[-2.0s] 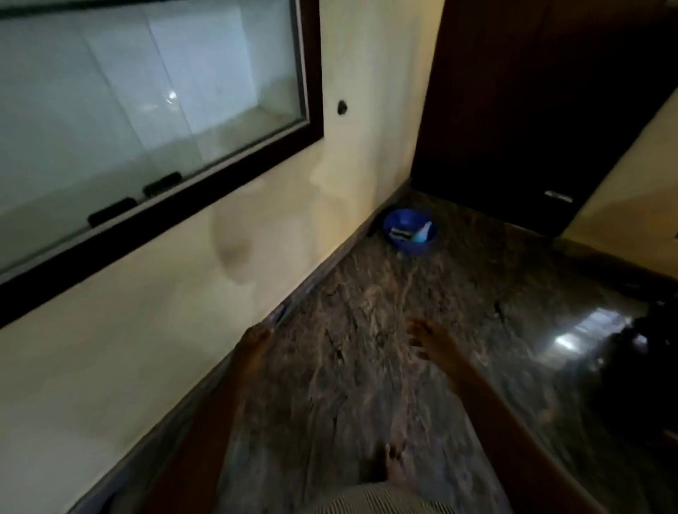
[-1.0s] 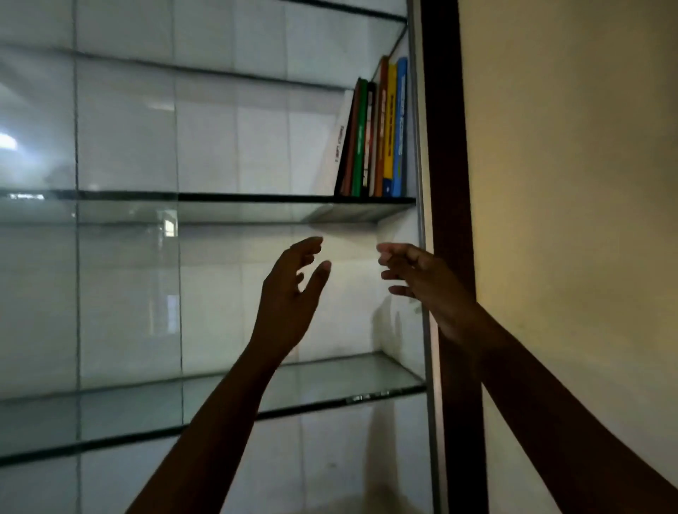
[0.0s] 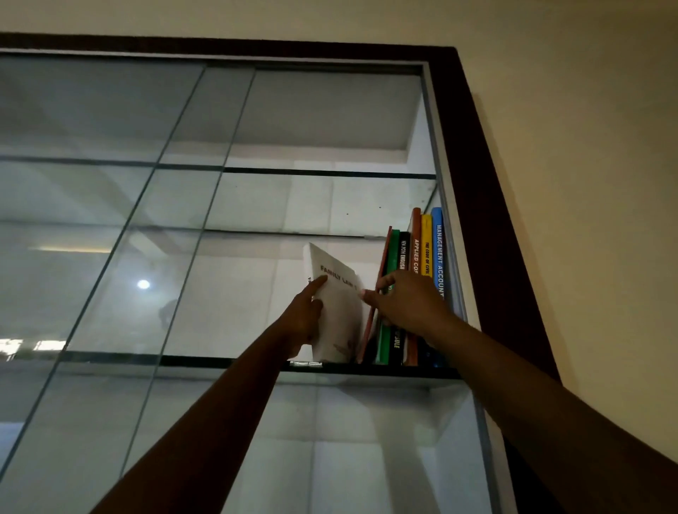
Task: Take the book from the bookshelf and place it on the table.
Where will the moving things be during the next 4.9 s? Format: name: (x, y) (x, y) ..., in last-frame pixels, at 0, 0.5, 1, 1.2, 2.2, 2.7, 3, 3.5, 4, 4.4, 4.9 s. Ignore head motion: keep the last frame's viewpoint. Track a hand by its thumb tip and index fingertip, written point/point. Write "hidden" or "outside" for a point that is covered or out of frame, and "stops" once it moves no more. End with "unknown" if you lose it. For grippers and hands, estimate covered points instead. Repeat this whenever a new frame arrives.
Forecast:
white Family Law I book: (335, 305) (325, 299) (311, 264) (306, 263) (301, 296) (290, 280) (257, 249) hidden hidden hidden hidden
thin dark red book: (376, 291) (363, 292) (366, 250) (365, 254) (361, 286) (337, 260) (315, 235) outside hidden hidden hidden
green Family Law II book: (390, 278) (390, 278) (390, 278) (390, 278) (376, 268) (361, 254) (320, 203) outside hidden hidden hidden
left hand: (313, 300)/(326, 276) (314, 297)/(312, 262) (293, 261)/(283, 223) (289, 257)/(282, 218) (285, 287)/(280, 254) (274, 270)/(266, 235) (234, 238)/(225, 185) unknown
right hand: (357, 290)/(374, 286) (368, 283)/(372, 275) (387, 246)/(400, 224) (383, 258)/(395, 243) (355, 319)/(381, 305) (349, 275)/(366, 265) (337, 250)/(357, 233) outside unknown

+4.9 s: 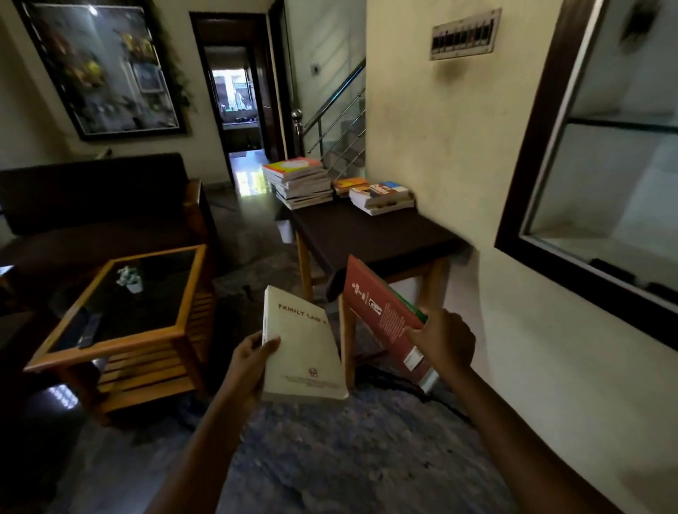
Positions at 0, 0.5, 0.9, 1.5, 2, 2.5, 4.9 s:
white Family Law I book: (301, 347) (281, 246) (296, 207) (323, 212) (305, 196) hidden hidden
thin dark red book: (386, 321) (326, 226) (331, 203) (338, 192) (314, 190) hidden hidden
green Family Law II book: (405, 302) (337, 216) (342, 195) (347, 188) (319, 192) (319, 198) hidden
left hand: (277, 334)/(273, 330) (266, 244)/(269, 248) (282, 203)/(287, 209) (314, 204)/(315, 208) (320, 193)/(323, 197) (310, 192)/(317, 198) unknown
right hand: (396, 320)/(411, 301) (331, 228)/(342, 224) (333, 204)/(345, 201) (339, 193)/(350, 189) (316, 200)/(320, 195) (319, 195)/(322, 201) unknown

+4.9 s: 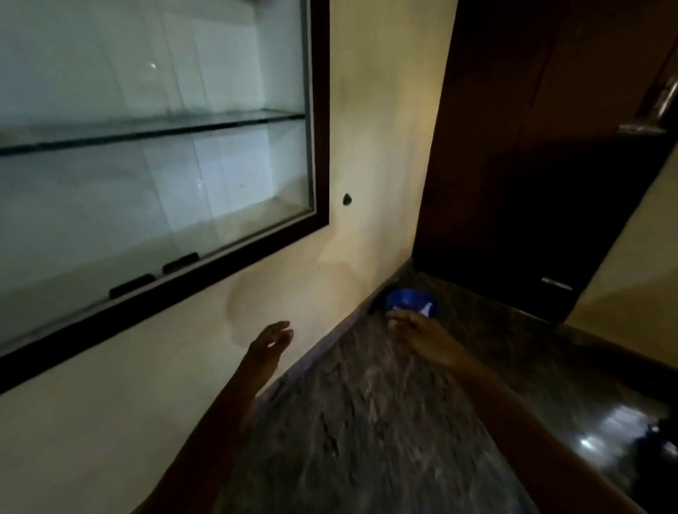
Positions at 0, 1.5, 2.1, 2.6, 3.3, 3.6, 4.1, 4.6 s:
black English Grammar book: hidden outside outside outside outside (154, 89) hidden hidden
orange Applied Costing book: hidden outside outside outside outside (211, 3) outside hidden
left hand: (292, 329)/(295, 319) outside outside outside outside (140, 103)/outside unknown
right hand: (391, 328)/(384, 319) outside outside outside outside (270, 60)/(244, 24) outside unknown

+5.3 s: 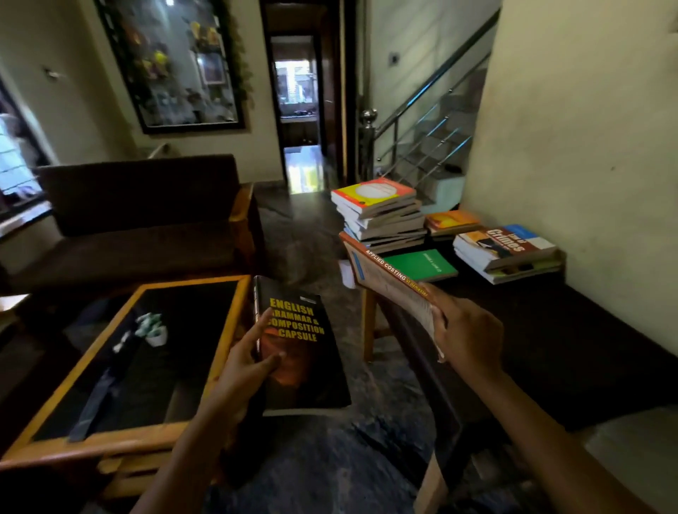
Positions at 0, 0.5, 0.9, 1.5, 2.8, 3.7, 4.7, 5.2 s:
black English Grammar book: (300, 348) (341, 268) (331, 264) (314, 259) (396, 237) (400, 244) hidden hidden
orange Applied Costing book: (392, 288) (408, 248) (399, 258) (391, 257) (362, 253) (377, 266) hidden hidden
left hand: (285, 346)/(274, 299) (329, 269)/(330, 245) (323, 259)/(330, 244) (308, 254)/(315, 238) (375, 220)/(383, 231) (385, 238)/(392, 238) outside unknown
right hand: (439, 316)/(432, 283) (406, 267)/(404, 260) (406, 280)/(416, 289) (390, 281)/(396, 286) (404, 247)/(412, 246) (412, 273)/(419, 275) unknown

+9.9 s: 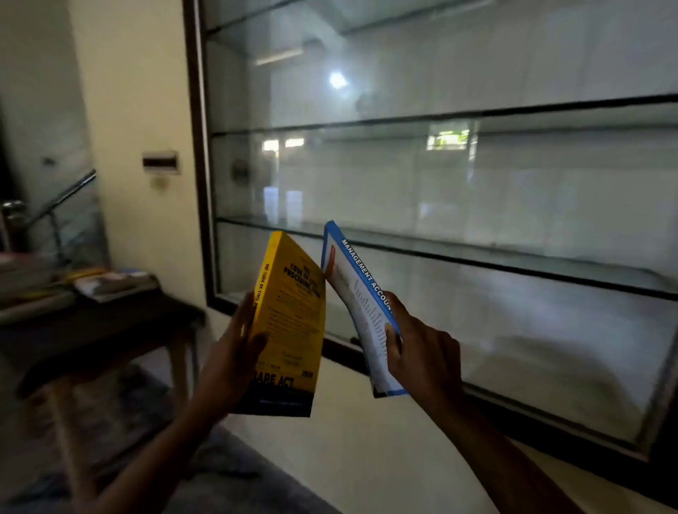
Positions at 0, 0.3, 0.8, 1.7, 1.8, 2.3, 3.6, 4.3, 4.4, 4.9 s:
yellow Civil Procedure book: (285, 326) (157, 351) outside outside outside outside outside outside outside (4, 289)
blue Management Accounting book: (364, 307) (237, 324) (21, 327) outside outside outside outside stops
left hand: (278, 327)/(253, 285) (121, 364)/(105, 324) outside outside outside outside outside outside/(0, 292) outside/(4, 293) (7, 286)/(14, 291)
right hand: (386, 336)/(389, 296) (251, 353)/(252, 317) (52, 334)/(48, 308) outside outside outside outside (15, 293)/(20, 295) (18, 295)/(23, 298) (25, 292)/(40, 295)

